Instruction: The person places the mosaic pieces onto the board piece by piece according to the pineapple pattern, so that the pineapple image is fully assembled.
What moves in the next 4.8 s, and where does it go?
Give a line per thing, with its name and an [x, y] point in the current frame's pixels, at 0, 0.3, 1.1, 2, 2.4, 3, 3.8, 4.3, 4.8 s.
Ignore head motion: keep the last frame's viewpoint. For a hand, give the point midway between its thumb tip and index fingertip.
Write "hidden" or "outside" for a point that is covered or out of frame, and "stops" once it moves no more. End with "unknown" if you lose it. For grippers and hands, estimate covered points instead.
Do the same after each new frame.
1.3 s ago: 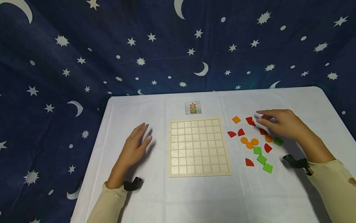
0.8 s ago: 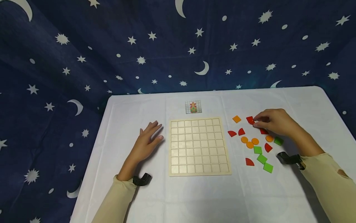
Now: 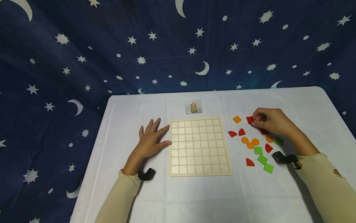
red triangle tile: [253, 122] [244, 120] [206, 124] [197, 131] stops
right hand: [255, 123] [247, 121] [207, 125] [198, 130] [198, 131] [200, 132] [237, 117] [239, 119] [240, 121]

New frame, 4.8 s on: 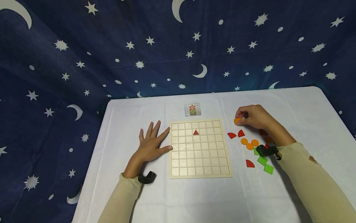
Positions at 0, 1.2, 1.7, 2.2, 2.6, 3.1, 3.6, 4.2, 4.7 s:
orange square tile: [238, 121] [218, 126] [208, 131] [200, 136] [197, 139] stops
right hand: [238, 122] [220, 125] [210, 131] [202, 136] [199, 138] [200, 139] [199, 139] [206, 134] [236, 118]

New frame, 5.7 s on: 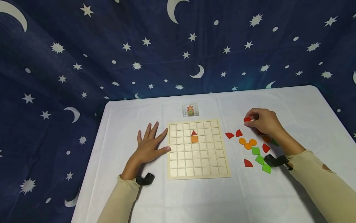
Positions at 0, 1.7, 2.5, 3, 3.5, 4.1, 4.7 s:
red quarter-circle tile: [247, 120] [202, 138] stops
red quarter-circle tile: [239, 133] [239, 133] [239, 133] [239, 133] [239, 133] [239, 132] [231, 129]
right hand: [247, 121] [204, 137] [204, 139] [206, 135] [230, 129] [237, 135] [230, 132]

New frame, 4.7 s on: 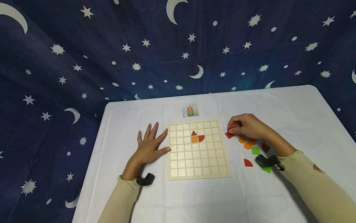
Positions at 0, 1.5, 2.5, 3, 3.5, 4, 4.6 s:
red quarter-circle tile: [231, 129] [187, 138] stops
right hand: [230, 131] [189, 139] [188, 141] [189, 140] [200, 133] [218, 131] [241, 139]

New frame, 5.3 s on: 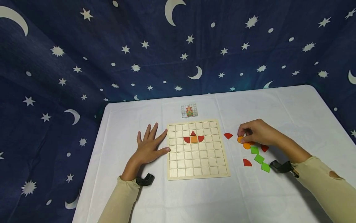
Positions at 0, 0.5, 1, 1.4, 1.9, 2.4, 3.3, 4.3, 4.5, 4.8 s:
orange circle tile: [240, 139] [226, 133] [205, 139] [197, 144] [195, 146] stops
right hand: [241, 140] [225, 136] [206, 140] [199, 144] [197, 146] [196, 147] [198, 146] [229, 135] stops

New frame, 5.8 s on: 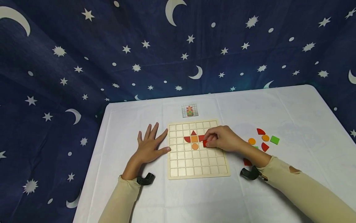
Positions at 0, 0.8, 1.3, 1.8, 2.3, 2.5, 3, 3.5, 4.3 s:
red quarter-circle tile: [261, 132] [261, 132] [261, 132] [261, 132] [261, 132] [261, 132] [261, 132] [259, 131] [218, 131]
right hand: [206, 144] [203, 147] [205, 147] [205, 147] [225, 131] [239, 127] [260, 129] [259, 133] [218, 133]

